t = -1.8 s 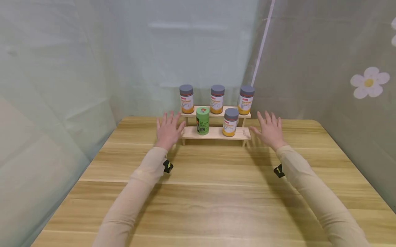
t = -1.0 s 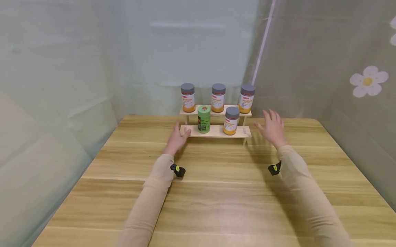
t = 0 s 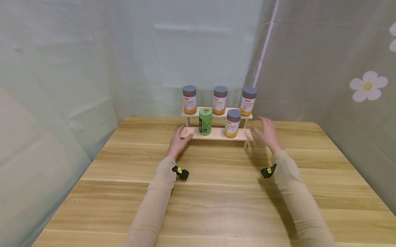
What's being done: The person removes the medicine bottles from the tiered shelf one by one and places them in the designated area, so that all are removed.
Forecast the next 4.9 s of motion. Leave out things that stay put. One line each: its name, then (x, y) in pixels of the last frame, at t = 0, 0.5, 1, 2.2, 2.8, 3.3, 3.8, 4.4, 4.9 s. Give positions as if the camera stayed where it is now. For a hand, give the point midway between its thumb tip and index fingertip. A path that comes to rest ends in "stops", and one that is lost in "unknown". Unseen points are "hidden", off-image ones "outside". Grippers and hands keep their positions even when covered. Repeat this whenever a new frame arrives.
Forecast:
gray-capped medicine bottle with white and orange label: (248, 102) (248, 102) (248, 102) (248, 102) (248, 102) (250, 101) (256, 101) (266, 106) (267, 114)
right hand: (249, 122) (248, 113) (245, 105) (240, 98) (240, 98) (242, 96) (249, 96) (260, 102) (261, 110)

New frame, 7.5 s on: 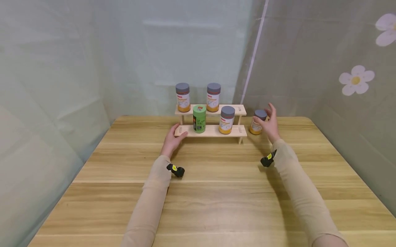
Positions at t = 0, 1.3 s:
right hand: (256, 109) (233, 88)

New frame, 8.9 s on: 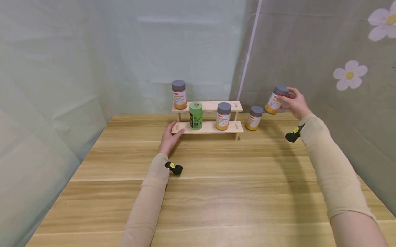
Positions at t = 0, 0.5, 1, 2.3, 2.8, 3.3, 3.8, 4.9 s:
gray-capped medicine bottle with white and orange label: (276, 99) (277, 108) (272, 114) (271, 118) stops
right hand: (274, 92) (273, 101) (267, 107) (267, 113) (267, 113) (273, 106) (268, 96) (229, 85)

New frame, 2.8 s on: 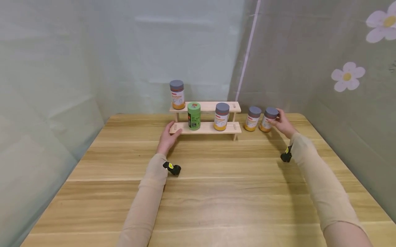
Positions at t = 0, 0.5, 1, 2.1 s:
right hand: (265, 114) (271, 106) (266, 97) (227, 85)

